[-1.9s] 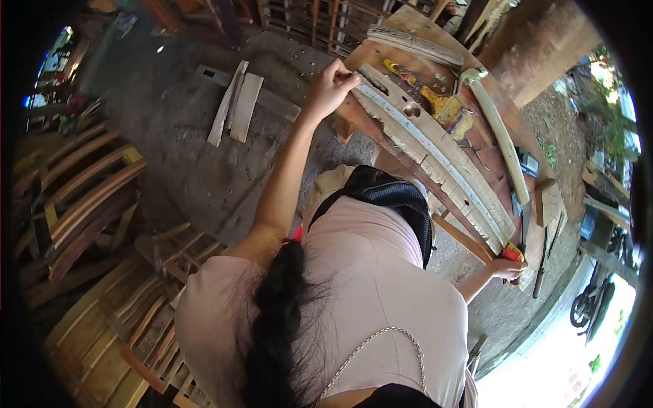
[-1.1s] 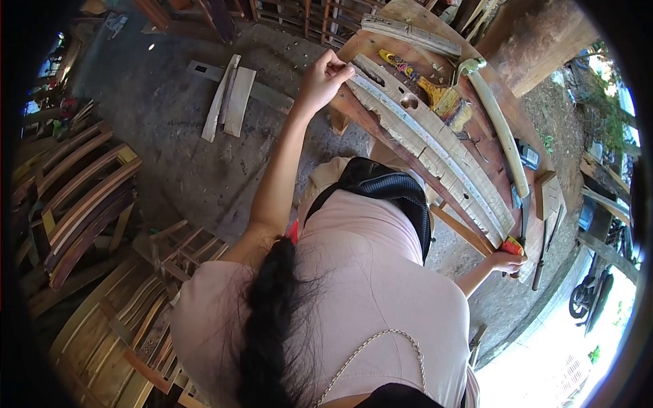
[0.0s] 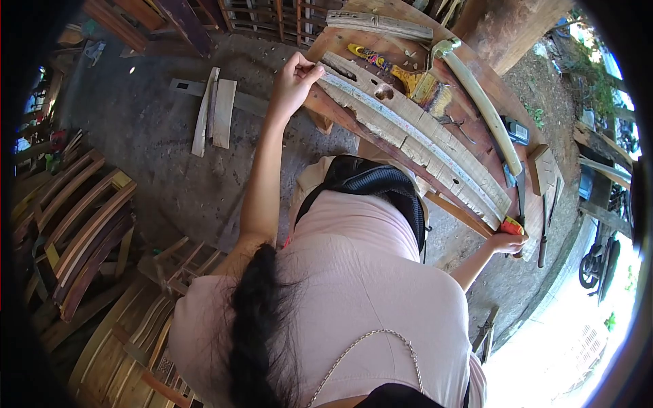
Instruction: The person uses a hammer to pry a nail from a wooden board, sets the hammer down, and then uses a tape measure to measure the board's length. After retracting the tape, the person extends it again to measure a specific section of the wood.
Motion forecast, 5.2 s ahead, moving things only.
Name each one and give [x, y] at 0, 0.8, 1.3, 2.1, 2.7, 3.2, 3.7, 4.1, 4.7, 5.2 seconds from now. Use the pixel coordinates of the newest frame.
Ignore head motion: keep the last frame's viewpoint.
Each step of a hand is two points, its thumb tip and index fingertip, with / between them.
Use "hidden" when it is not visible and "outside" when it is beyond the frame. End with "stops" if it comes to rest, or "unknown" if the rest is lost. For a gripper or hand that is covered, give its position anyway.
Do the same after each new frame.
red and yellow tape measure: [511, 227] [515, 228] [516, 229] [517, 230] [517, 230] [517, 231] [507, 222] [452, 143] [461, 211] [440, 220]
right hand: [526, 238]/[516, 229] [527, 239]/[517, 230] [525, 238]/[517, 230] [524, 238]/[517, 230] [525, 238]/[517, 230] [525, 238]/[517, 229] [528, 225]/[518, 222] [485, 128]/[476, 132] [477, 214]/[474, 213] [429, 220]/[447, 221]

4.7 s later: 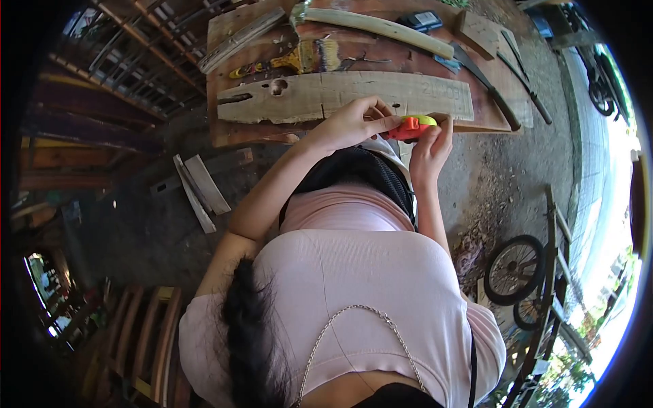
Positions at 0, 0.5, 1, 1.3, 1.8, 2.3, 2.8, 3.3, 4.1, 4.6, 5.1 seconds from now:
red and yellow tape measure: [410, 128] [400, 149] [397, 144] [395, 138] [391, 136] stops
left hand: [397, 118]/[392, 120] [398, 96]/[392, 81] [398, 77]/[389, 67] [394, 78]/[386, 69] stops
right hand: [425, 118]/[426, 120] [390, 156]/[408, 146] [387, 149]/[407, 144] [386, 142]/[406, 140] [380, 141]/[401, 139] [381, 141]/[402, 139] [383, 142]/[405, 134] stops

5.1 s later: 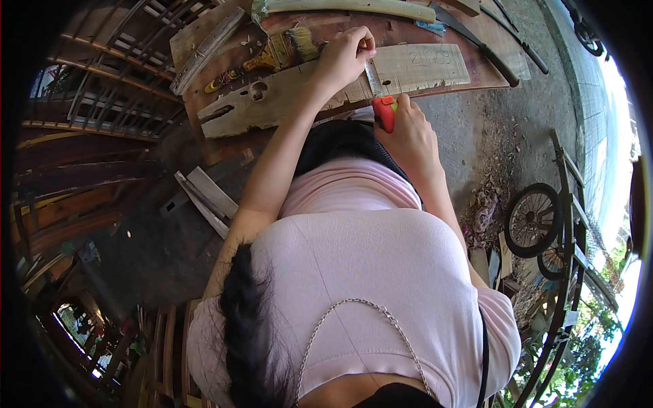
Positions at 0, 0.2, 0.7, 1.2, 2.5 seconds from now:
red and yellow tape measure: [385, 112] [385, 112] [384, 113] [386, 113] [491, 100]
left hand: [375, 51]/[368, 47] [375, 51]/[368, 47] [375, 51]/[367, 47] [375, 52]/[367, 47] [364, 36]/[363, 41]
right hand: [380, 126]/[399, 111] [380, 126]/[399, 112] [378, 126]/[399, 112] [379, 125]/[401, 113] [483, 105]/[496, 102]

